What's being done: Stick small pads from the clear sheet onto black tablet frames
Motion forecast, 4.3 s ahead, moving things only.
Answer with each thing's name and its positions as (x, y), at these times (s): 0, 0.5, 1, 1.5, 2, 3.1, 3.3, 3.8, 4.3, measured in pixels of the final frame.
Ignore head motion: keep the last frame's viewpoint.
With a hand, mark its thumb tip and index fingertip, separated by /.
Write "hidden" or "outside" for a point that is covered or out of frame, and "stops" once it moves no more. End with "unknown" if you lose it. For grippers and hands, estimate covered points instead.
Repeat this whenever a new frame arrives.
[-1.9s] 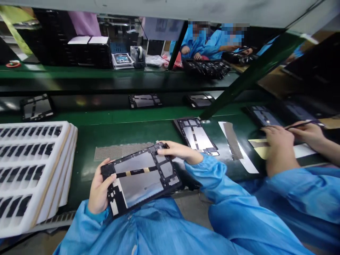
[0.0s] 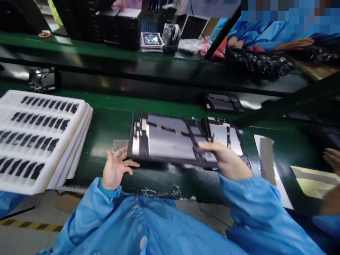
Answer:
black tablet frame: (172, 140) (169, 181) (165, 178) stops
black tweezers: hidden hidden (192, 147) (172, 134) (165, 134) (166, 167) (166, 168) (170, 146) (165, 170)
clear sheet of small pads: (121, 147) (144, 146) (124, 150) (124, 149) (128, 149) (124, 152) stops
left hand: (135, 160)/(135, 151) (153, 159)/(150, 147) (154, 147)/(154, 147) (152, 158)/(154, 149) (149, 150)/(150, 150) (148, 152)/(150, 151) stops
right hand: (188, 142)/(189, 143) (188, 187)/(197, 189) (193, 140)/(182, 147) (166, 135)/(168, 134) (157, 141)/(158, 139) (157, 168)/(159, 162) (156, 171)/(157, 163) (161, 150)/(163, 148) (157, 169)/(159, 166)

